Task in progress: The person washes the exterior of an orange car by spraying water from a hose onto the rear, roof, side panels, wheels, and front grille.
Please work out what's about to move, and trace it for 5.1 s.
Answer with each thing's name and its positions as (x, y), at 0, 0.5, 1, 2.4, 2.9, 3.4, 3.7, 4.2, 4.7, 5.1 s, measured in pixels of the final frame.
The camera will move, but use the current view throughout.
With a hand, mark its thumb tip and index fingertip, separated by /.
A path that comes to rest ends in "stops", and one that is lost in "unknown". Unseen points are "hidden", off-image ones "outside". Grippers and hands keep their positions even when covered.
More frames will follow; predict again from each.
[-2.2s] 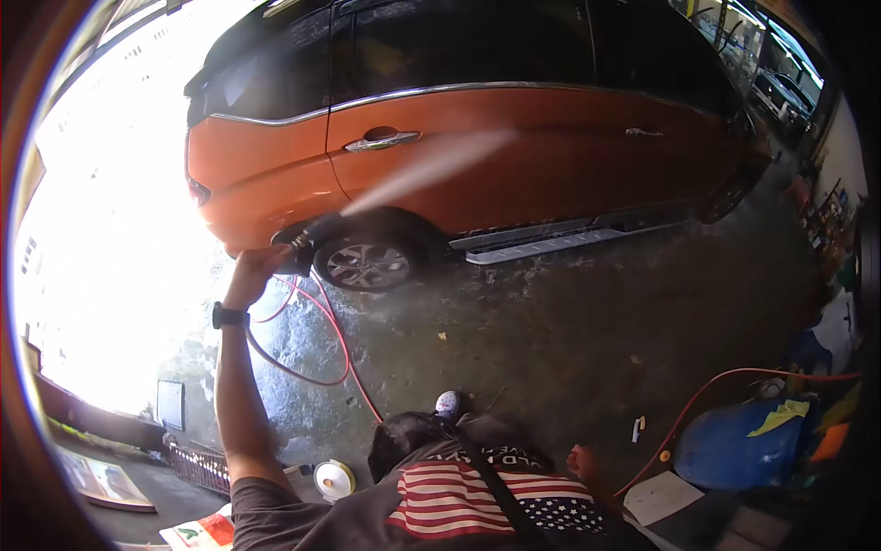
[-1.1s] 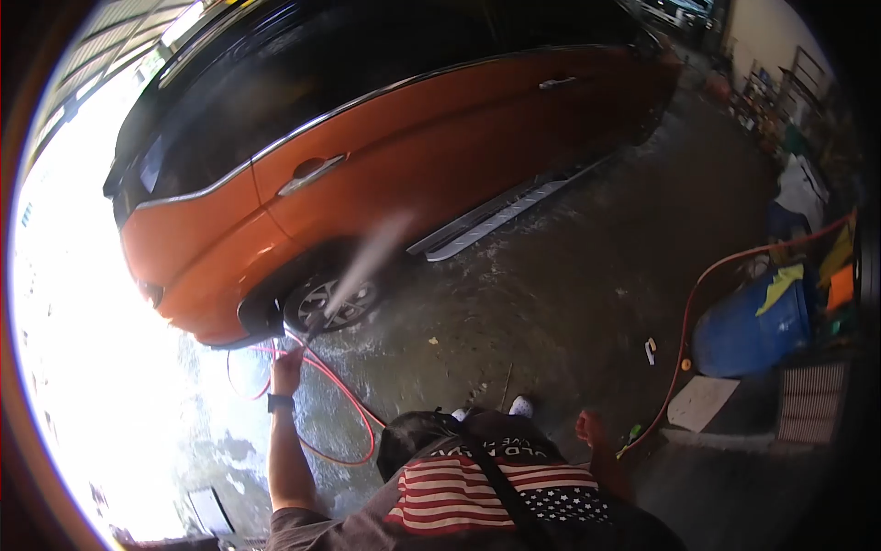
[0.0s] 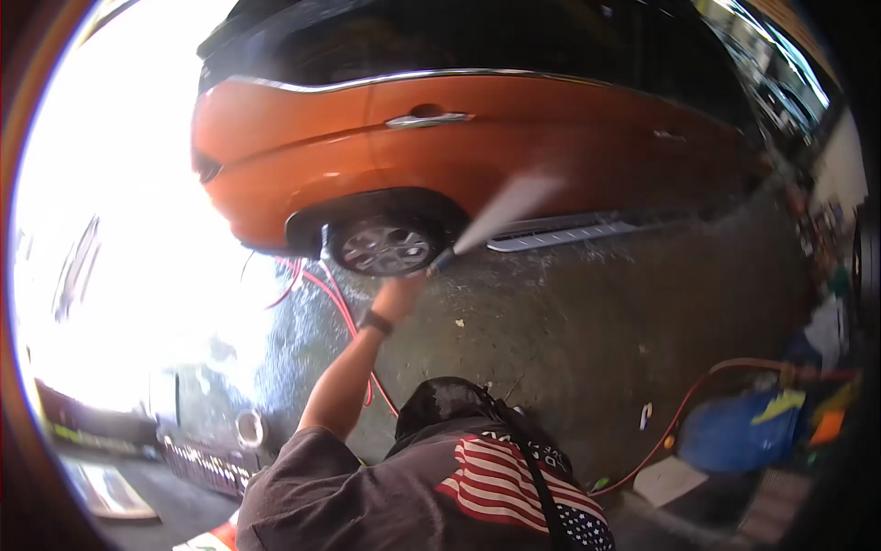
red hose with spray nozzle: (438, 263) (321, 334) (342, 343) (362, 334) (355, 186) (466, 106) outside (735, 2) (794, 59) (813, 100)
left hand: (416, 285)/(421, 277) (326, 354)/(321, 347) (341, 357)/(341, 355) (353, 351)/(356, 346) (326, 232)/(333, 210) (429, 135)/(432, 122) outside outside (798, 50)/(793, 47) (817, 96)/(814, 88)
right hand: (553, 481)/(553, 485) (585, 435)/(584, 438) (559, 464)/(559, 466) (544, 462)/(541, 465) (536, 469)/(533, 474) (536, 475)/(537, 478) (581, 452)/(577, 453) (661, 389)/(660, 388) (683, 382)/(679, 384) (703, 376)/(702, 378)

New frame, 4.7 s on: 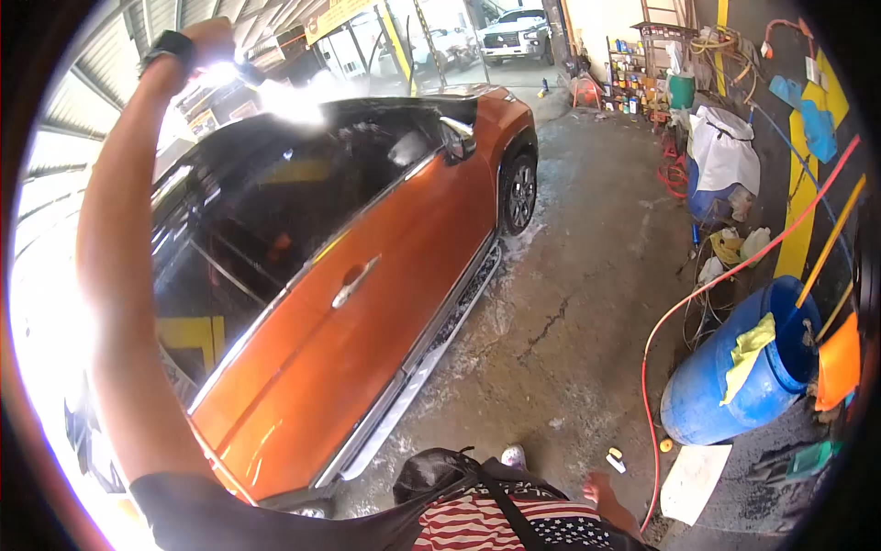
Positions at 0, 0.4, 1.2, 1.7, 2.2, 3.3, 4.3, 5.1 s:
red hose with spray nozzle: (245, 69) (395, 26) (219, 314) (279, 311) (294, 264) (244, 209) (273, 287) (306, 418)
left hand: (226, 51)/(219, 60) (390, 10)/(379, 9) (222, 369)/(213, 359) (288, 344)/(283, 337) (287, 275)/(289, 274) (232, 210)/(231, 202) (256, 302)/(256, 295) (295, 436)/(294, 430)
right hand: (588, 474)/(586, 476) (611, 441)/(611, 445) (631, 341)/(634, 345) (623, 327)/(627, 329) (644, 390)/(646, 391) (634, 385)/(634, 385) (634, 371)/(638, 373) (639, 375)/(643, 378)

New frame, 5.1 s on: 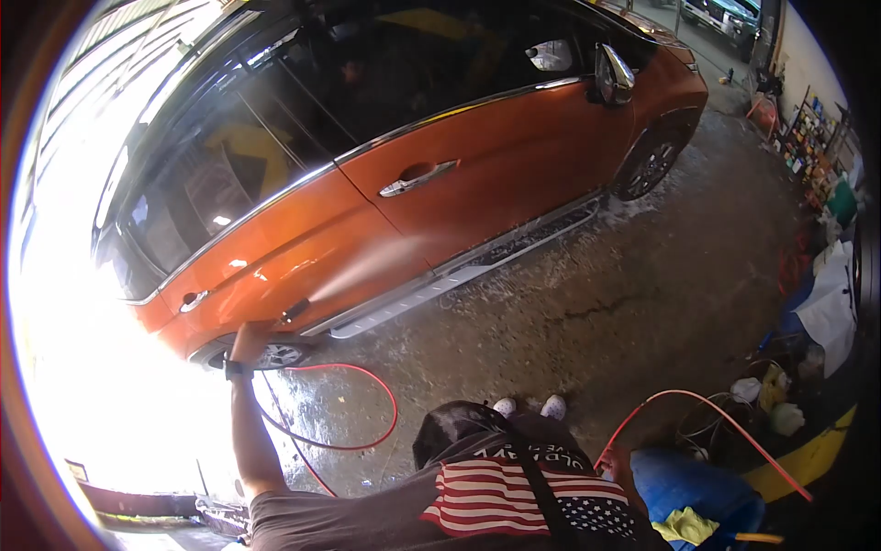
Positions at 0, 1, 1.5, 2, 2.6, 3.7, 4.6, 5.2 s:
red hose with spray nozzle: (290, 314) (365, 317) (377, 261) (453, 257) (445, 347) (436, 357) (606, 265) (731, 193)
left hand: (272, 328)/(275, 321) (348, 336)/(349, 327) (365, 293)/(365, 280) (440, 293)/(443, 278) (442, 368)/(441, 367) (429, 371)/(431, 371) (600, 284)/(598, 279) (670, 271)/(660, 269)
right hand: (611, 445)/(611, 451) (591, 461)/(591, 465) (594, 457)/(591, 460) (601, 464)/(598, 469) (652, 432)/(653, 437) (615, 458)/(614, 458) (645, 287)/(644, 269) (728, 197)/(729, 197)

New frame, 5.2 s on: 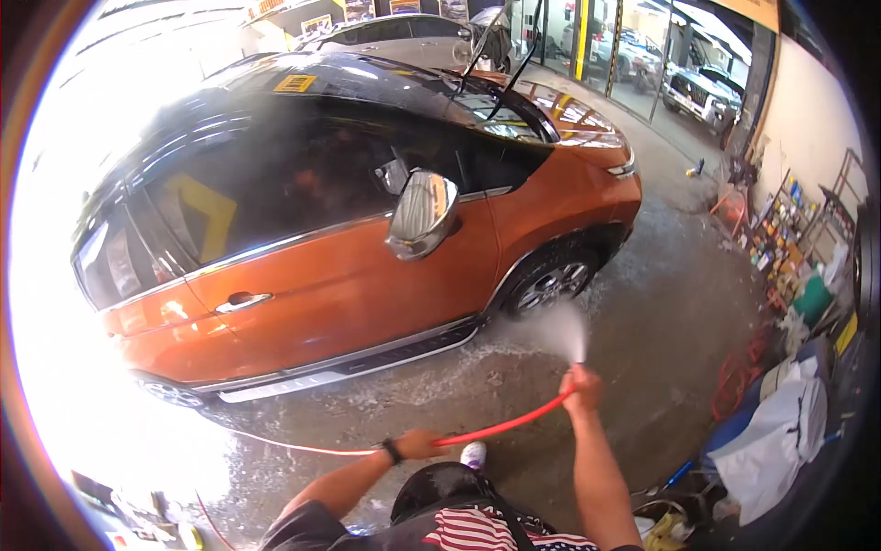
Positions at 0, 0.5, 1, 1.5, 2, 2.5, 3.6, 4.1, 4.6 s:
red hose with spray nozzle: (578, 369) (696, 182) (619, 55) (629, 47) outside (592, 38) (598, 51) (593, 28) (626, 66)
left hand: (442, 454)/(439, 445) (342, 466)/(333, 472) (598, 528)/(601, 537) (609, 503)/(609, 508) (550, 437)/(547, 447) (575, 405)/(568, 411) (596, 359)/(596, 368) (578, 368)/(578, 377) (553, 378)/(550, 387)
right hand: (571, 375)/(573, 374) (702, 180)/(697, 176) (585, 35)/(572, 38) (595, 33)/(587, 35) outside (583, 31)/(582, 34) (583, 48)/(586, 52) (570, 22)/(574, 24) (624, 62)/(622, 62)

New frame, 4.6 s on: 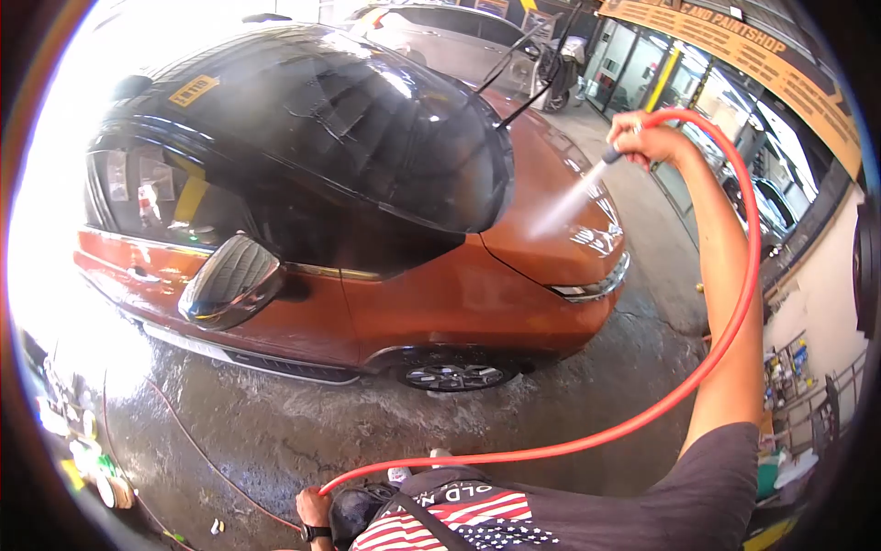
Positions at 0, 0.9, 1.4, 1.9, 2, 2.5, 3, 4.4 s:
red hose with spray nozzle: (615, 152) (736, 218) (759, 247) (703, 304) (702, 307) (726, 331) (731, 338) (733, 359)
left hand: (323, 490)/(319, 494) (447, 497)/(441, 501) (511, 517)/(504, 521) outside outside outside outside outside
right hand: (617, 142)/(617, 142) (729, 210)/(725, 210) (747, 234)/(743, 234) (725, 322)/(719, 311) (731, 338)/(724, 326) (726, 331)/(722, 325) (722, 335)/(720, 330) (735, 362)/(731, 358)

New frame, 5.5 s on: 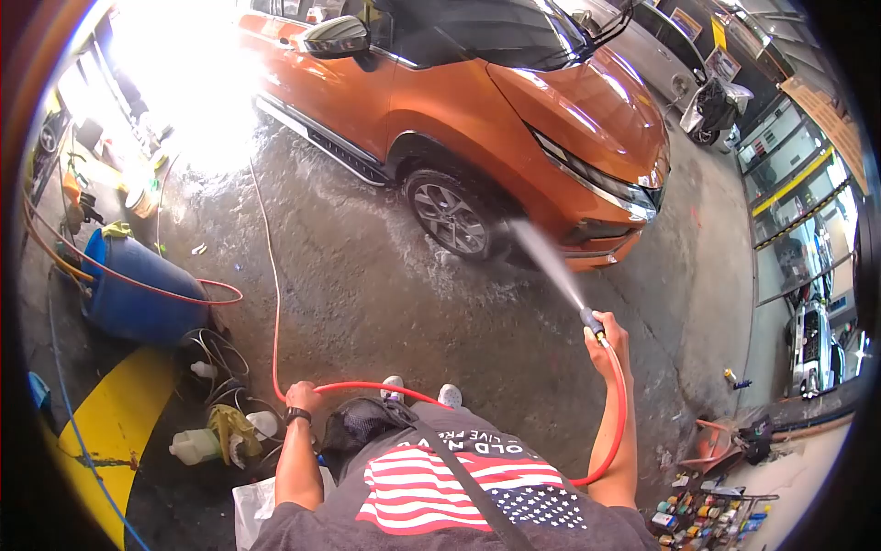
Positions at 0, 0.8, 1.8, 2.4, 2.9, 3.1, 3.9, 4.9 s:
red hose with spray nozzle: (592, 322) (484, 230) (470, 247) (504, 305) (490, 287) (480, 286) (472, 285) (447, 296)
left hand: (316, 392)/(315, 391) (294, 395)/(294, 395) (297, 406)/(297, 406) (290, 401)/(289, 401) stops
right hand: (590, 330)/(598, 318) (468, 237)/(472, 219) (469, 252)/(472, 241) (502, 305)/(499, 294) (483, 291)/(481, 279) (474, 291)/(472, 280) (465, 290)/(467, 279) (433, 303)/(437, 290)

